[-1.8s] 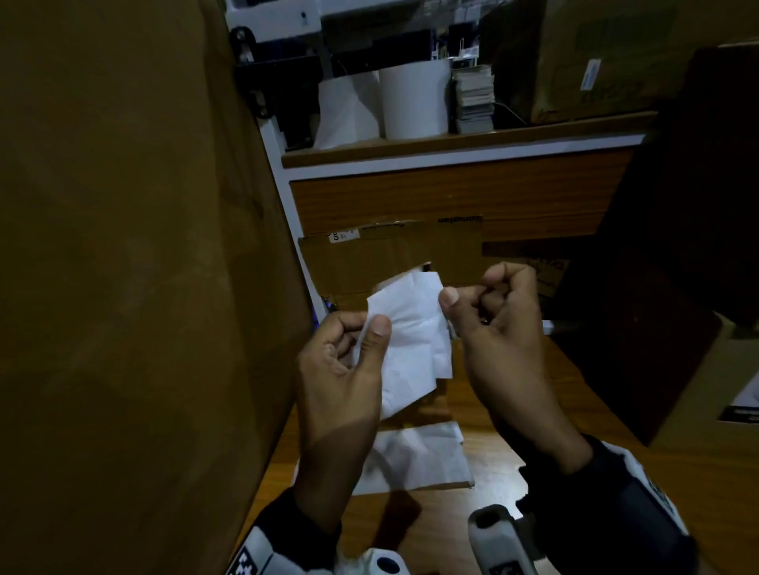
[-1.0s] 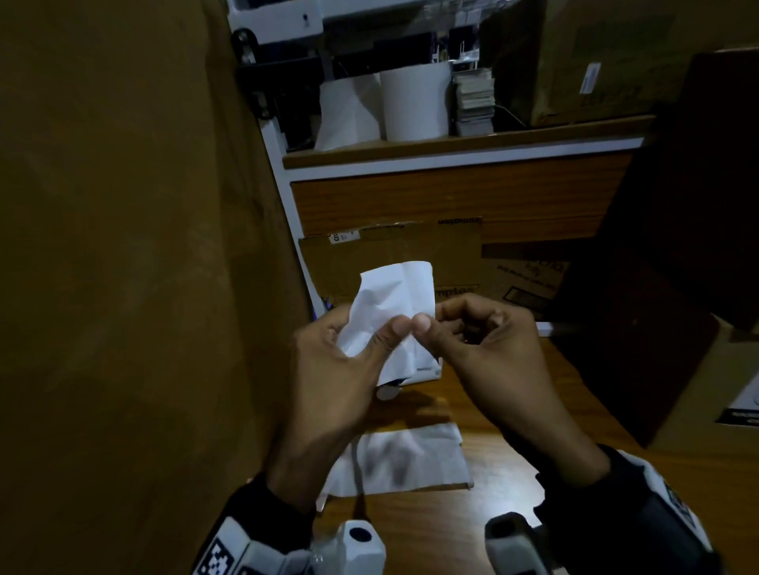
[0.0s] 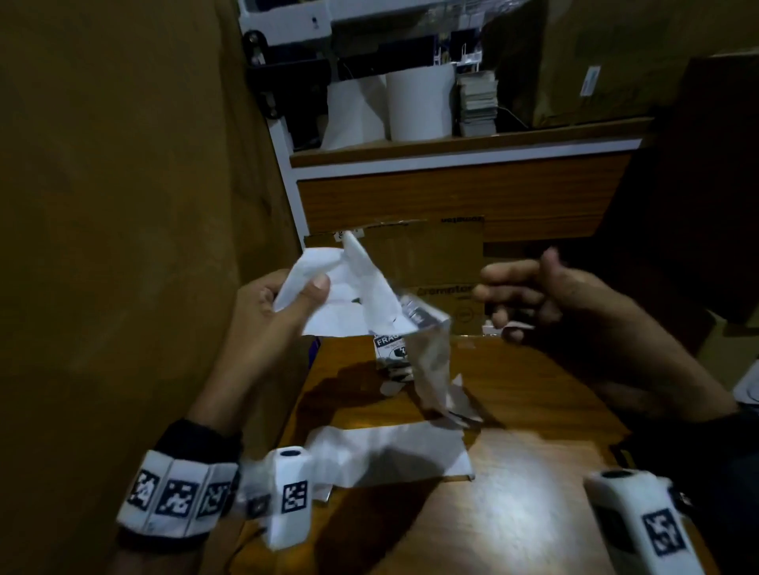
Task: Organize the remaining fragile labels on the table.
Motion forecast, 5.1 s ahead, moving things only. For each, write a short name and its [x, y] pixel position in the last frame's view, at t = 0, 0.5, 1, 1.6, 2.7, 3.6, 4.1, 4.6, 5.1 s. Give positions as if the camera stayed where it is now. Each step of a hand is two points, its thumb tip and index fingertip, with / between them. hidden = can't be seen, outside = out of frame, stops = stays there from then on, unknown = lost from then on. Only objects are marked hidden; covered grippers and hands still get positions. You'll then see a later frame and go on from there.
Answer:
strip of fragile labels: [397, 320] [392, 353] [417, 343] [450, 352] [386, 371] [324, 369] [436, 435] stops
single fragile label: hidden hidden hidden hidden [485, 214] [520, 236] [514, 280] [715, 303] outside
left hand: [330, 276]/[341, 272] [371, 232]/[372, 236] [388, 208]/[384, 196] [312, 226]/[317, 234] [403, 291]/[393, 276] [350, 287]/[360, 270] [438, 264]/[442, 264] [617, 258]/[627, 258] outside
right hand: [516, 275]/[483, 270] [431, 277]/[413, 261] [441, 202]/[436, 187] [499, 212]/[489, 191] [516, 170]/[527, 123] [585, 218]/[585, 206] [576, 270]/[580, 257] outside outside

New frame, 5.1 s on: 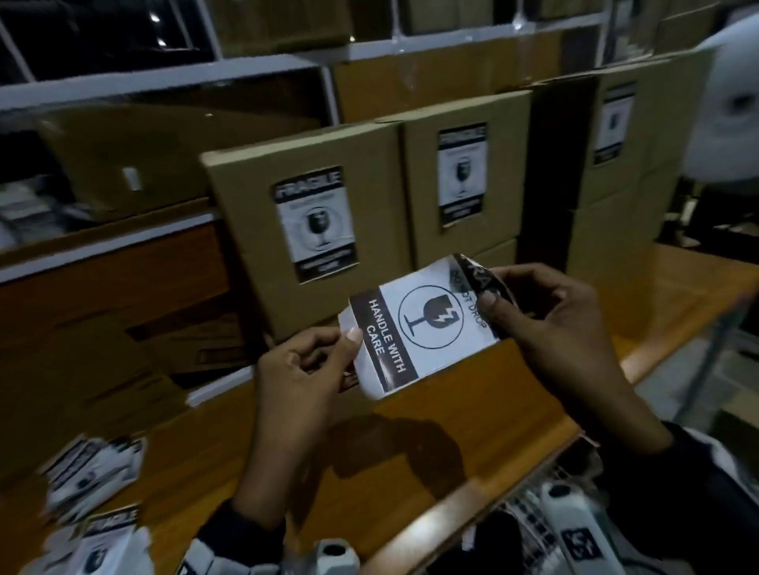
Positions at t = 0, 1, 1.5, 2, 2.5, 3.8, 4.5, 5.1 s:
single fragile label: [429, 320] [597, 198] [565, 209] [559, 258] [491, 347] hidden hidden hidden
left hand: [355, 334]/[362, 336] [594, 175]/[593, 162] [563, 210]/[567, 205] unknown
right hand: [478, 299]/[480, 281] [636, 194]/[620, 184] [582, 204]/[575, 197] [559, 249]/[575, 227] [486, 268]/[481, 265] outside unknown

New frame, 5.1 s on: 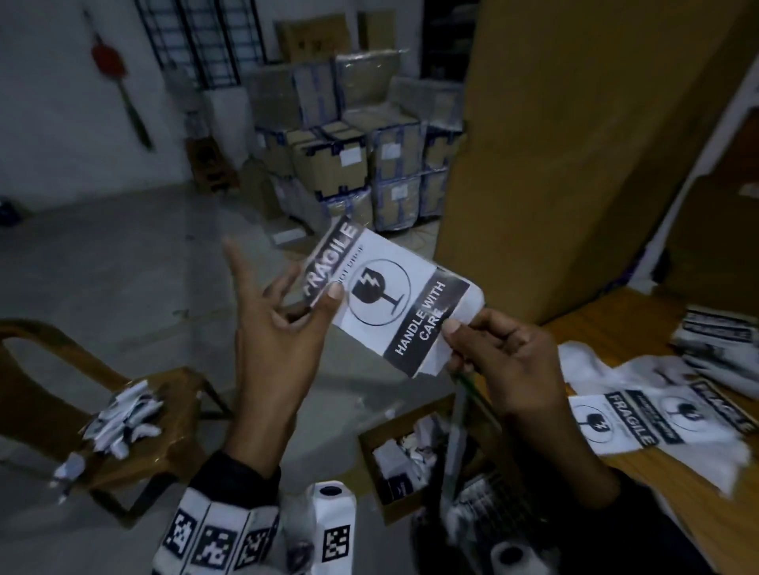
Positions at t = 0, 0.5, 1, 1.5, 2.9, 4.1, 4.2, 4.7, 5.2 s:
single fragile label: [383, 294] [638, 317] outside outside outside outside outside outside outside
left hand: [330, 283]/[239, 232] [674, 326]/[689, 309] outside outside outside outside outside outside outside
right hand: [452, 328]/[452, 345] [753, 361]/[726, 365] outside outside outside outside outside outside outside

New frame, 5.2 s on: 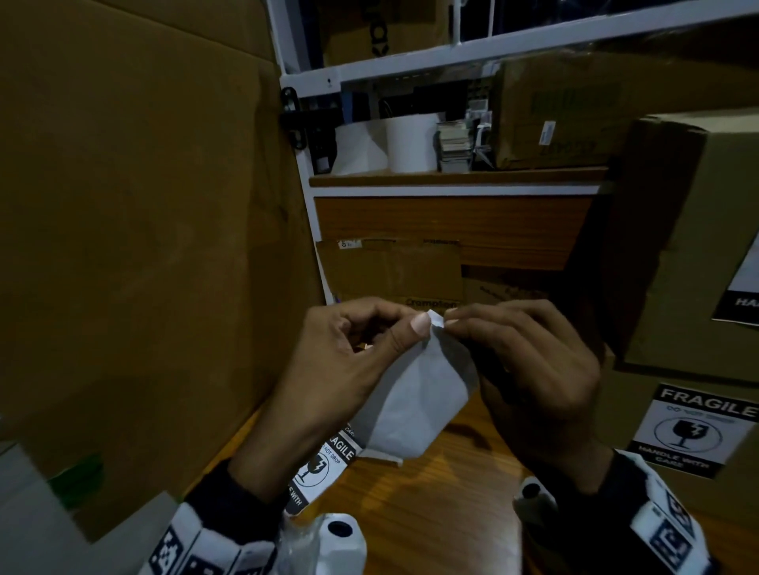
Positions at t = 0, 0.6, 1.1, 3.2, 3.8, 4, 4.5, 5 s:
single fragile label: [415, 389] [406, 414] [406, 378] [132, 476] outside outside outside [376, 428]
left hand: [419, 324]/[425, 325] [407, 328]/[415, 337] [392, 322]/[402, 333] [2, 445]/[20, 446] outside outside outside outside
right hand: [456, 344]/[456, 321] [448, 353]/[447, 337] [436, 356]/[429, 348] [333, 493]/[318, 497] outside outside [88, 485]/[44, 554] [406, 400]/[412, 374]

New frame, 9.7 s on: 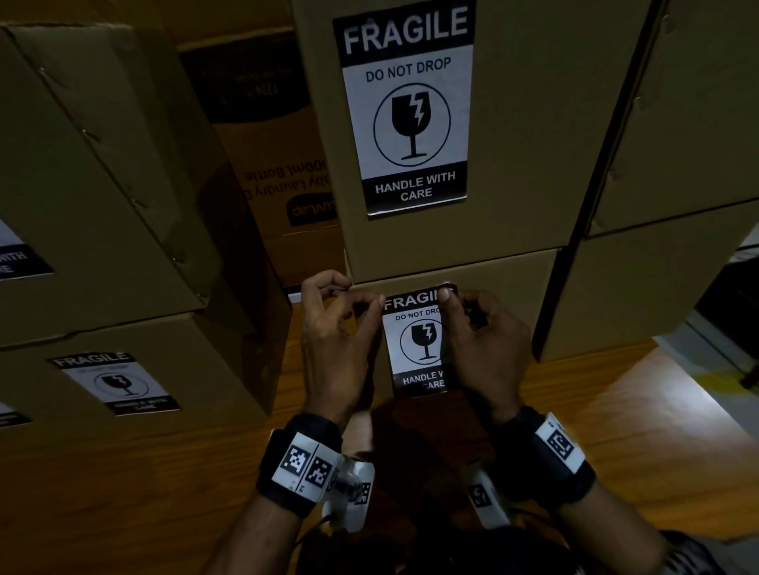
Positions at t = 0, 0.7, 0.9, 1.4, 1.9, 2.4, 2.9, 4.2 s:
single fragile label: [422, 340] [425, 331] [429, 330] [421, 352] [417, 339] [423, 330] stops
left hand: [378, 301]/[373, 301] [378, 301]/[370, 300] [380, 302]/[373, 300] [377, 300]/[370, 301] [377, 300]/[369, 300] [377, 297]/[369, 295] [378, 297]/[370, 298] [395, 300]/[359, 292]
right hand: [452, 288]/[450, 301] [452, 293]/[460, 299] [448, 297]/[467, 292] [454, 294]/[457, 293] [454, 290]/[461, 293] [457, 286]/[466, 291] [456, 289]/[463, 292] [445, 347]/[484, 321]

